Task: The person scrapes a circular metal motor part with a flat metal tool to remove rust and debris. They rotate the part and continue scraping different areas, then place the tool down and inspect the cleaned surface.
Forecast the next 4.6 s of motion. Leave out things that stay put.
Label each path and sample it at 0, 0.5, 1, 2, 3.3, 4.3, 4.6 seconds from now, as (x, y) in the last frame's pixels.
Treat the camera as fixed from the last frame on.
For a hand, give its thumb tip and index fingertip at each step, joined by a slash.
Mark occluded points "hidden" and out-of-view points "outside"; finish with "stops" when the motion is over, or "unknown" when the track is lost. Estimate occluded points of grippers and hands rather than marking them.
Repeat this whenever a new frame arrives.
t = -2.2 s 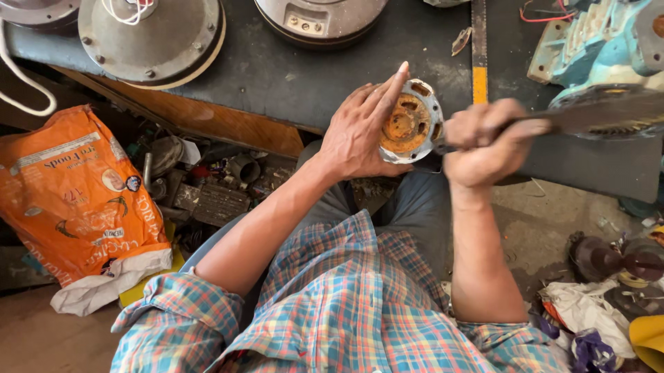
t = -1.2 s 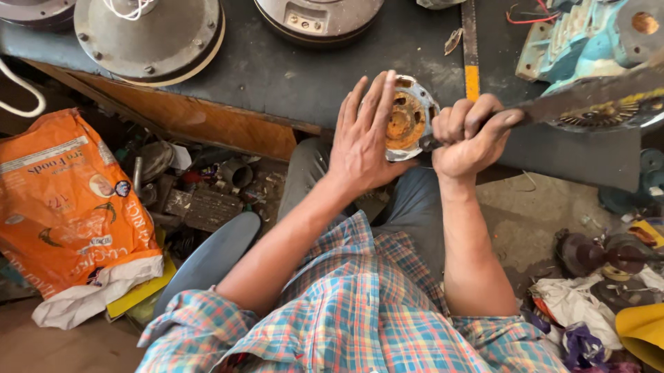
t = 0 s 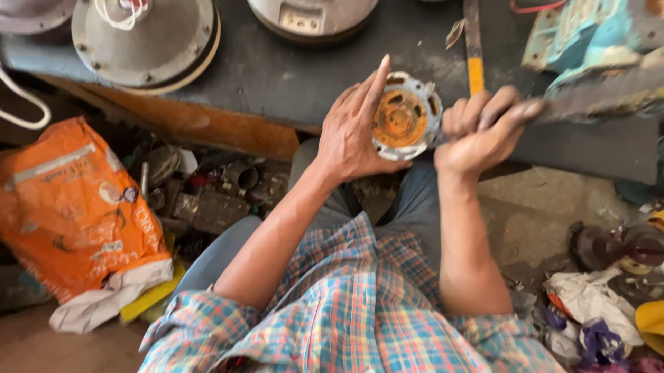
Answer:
long wide dark saw blade: (576, 100) (561, 107) (553, 108) (547, 94) (556, 120) (558, 118) (558, 126)
left hand: (404, 164)/(381, 60) (408, 165)/(375, 63) (412, 159)/(374, 64) (417, 156)/(368, 65) (417, 158)/(374, 66) (420, 156)/(374, 67) (410, 165)/(393, 63)
right hand: (531, 115)/(480, 130) (523, 114)/(471, 128) (516, 116)/(471, 127) (518, 109)/(472, 120) (528, 124)/(481, 133) (531, 125)/(481, 138) (521, 125)/(475, 136)

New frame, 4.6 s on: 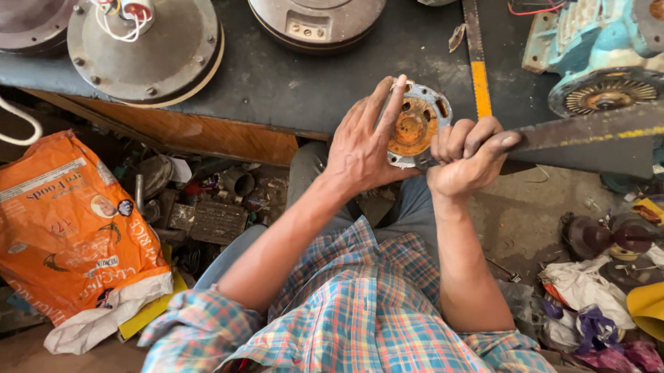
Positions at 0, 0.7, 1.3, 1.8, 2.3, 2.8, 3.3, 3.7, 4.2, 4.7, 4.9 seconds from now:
rusty round metal pump cover: (414, 124) (407, 86) (409, 85) (411, 88) (411, 85) stops
long wide dark saw blade: (562, 133) (591, 75) (561, 59) (558, 85) (552, 78) (562, 89) (556, 82) (554, 73) (549, 76) (552, 78) (543, 78)
left hand: (415, 174)/(399, 76) (409, 134)/(405, 26) (403, 137)/(406, 30) stops
right hand: (526, 134)/(479, 143) (559, 88)/(500, 109) (520, 72)/(473, 106) (515, 83)/(486, 99) (516, 76)/(478, 100) (518, 89)/(477, 108) (512, 82)/(470, 108) (513, 79)/(474, 103) (509, 79)/(472, 103) (510, 81)/(469, 107) (507, 83)/(467, 107)

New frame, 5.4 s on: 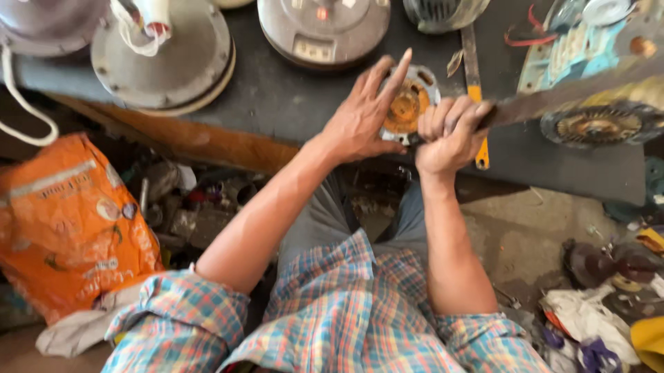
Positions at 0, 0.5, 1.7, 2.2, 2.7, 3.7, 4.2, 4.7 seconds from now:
long wide dark saw blade: (534, 105) (538, 109) (559, 104) (547, 92) (543, 85) (544, 49) (546, 71) (539, 80)
left hand: (403, 155)/(406, 56) (401, 156)/(407, 56) (405, 156)/(404, 47) (407, 156)/(404, 48) (407, 156)/(402, 50) (410, 76)/(390, 32) stops
right hand: (496, 106)/(463, 125) (497, 109)/(468, 130) (515, 101)/(473, 121) (513, 94)/(472, 114) (503, 91)/(466, 115) (528, 76)/(475, 94) (526, 86)/(480, 104) (515, 92)/(474, 105)

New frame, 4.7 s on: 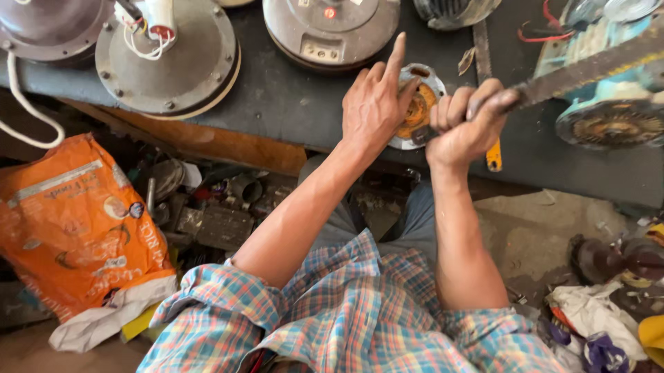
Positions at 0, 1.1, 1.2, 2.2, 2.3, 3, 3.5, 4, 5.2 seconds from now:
long wide dark saw blade: (552, 85) (562, 101) (550, 96) (528, 113) (527, 117) (530, 122) (531, 117) (524, 110) (474, 66)
left hand: (417, 81)/(399, 32) (417, 82)/(397, 34) (418, 80)/(398, 32) (416, 77)/(393, 29) (416, 78)/(395, 30) (414, 79)/(393, 33) (414, 77)/(393, 28) (414, 81)/(393, 33) (426, 119)/(421, 46)
right hand: (527, 98)/(483, 110) (528, 106)/(484, 120) (521, 106)/(480, 114) (496, 117)/(458, 126) (490, 124)/(457, 128) (511, 127)/(472, 131) (515, 127)/(474, 128) (490, 124)/(452, 134) (478, 136)/(492, 104)

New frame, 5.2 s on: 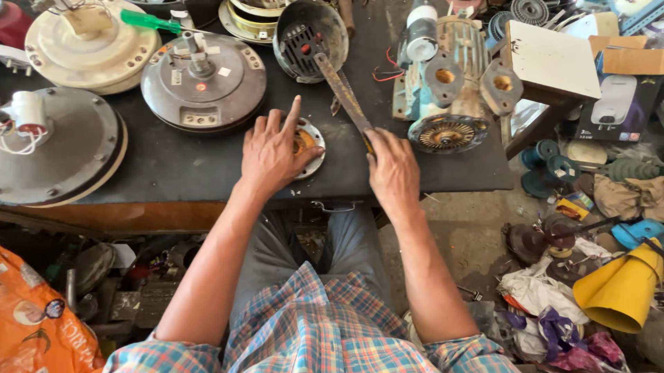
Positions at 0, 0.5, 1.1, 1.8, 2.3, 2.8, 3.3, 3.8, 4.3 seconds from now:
rusty round metal pump cover: (301, 148) (298, 144) (282, 141) (294, 148) (295, 151) (292, 150) (301, 150) stops
long wide dark saw blade: (347, 102) (346, 99) (352, 97) (353, 102) (350, 102) (350, 108) (349, 105) (350, 100) (432, 115)
left hand: (321, 153)/(296, 96) (322, 154)/(299, 103) (318, 160)/(323, 125) (316, 195)/(322, 161) (300, 170)/(258, 118) (332, 172)/(326, 123) (328, 171)/(284, 111) (323, 175)/(279, 108) (316, 180)/(283, 101)
right hand: (370, 156)/(370, 128) (363, 161)/(368, 128) (368, 161)/(371, 127) (374, 161)/(376, 132) (376, 162)/(375, 133) (375, 162)/(373, 135) (379, 162)/(374, 134) (381, 160)/(380, 135) (386, 153)/(390, 136)

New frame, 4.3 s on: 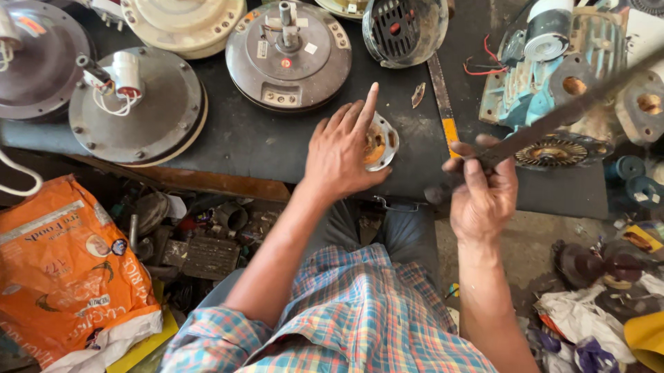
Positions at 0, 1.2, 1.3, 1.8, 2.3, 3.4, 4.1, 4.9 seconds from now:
long wide dark saw blade: (539, 126) (424, 69) (421, 66) (432, 75) (439, 80) (517, 80) (508, 76) (503, 71)
left hand: (384, 174)/(369, 85) (384, 183)/(360, 88) (384, 183)/(363, 88) (383, 187)/(371, 92) (383, 187)/(375, 93) (396, 175)/(366, 89) (396, 175)/(366, 91) (387, 189)/(366, 93)
right hand: (472, 159)/(481, 141) (426, 75)/(412, 94) (419, 77)/(404, 94) (438, 83)/(421, 97) (455, 87)/(434, 104) (466, 101)/(449, 116) stops

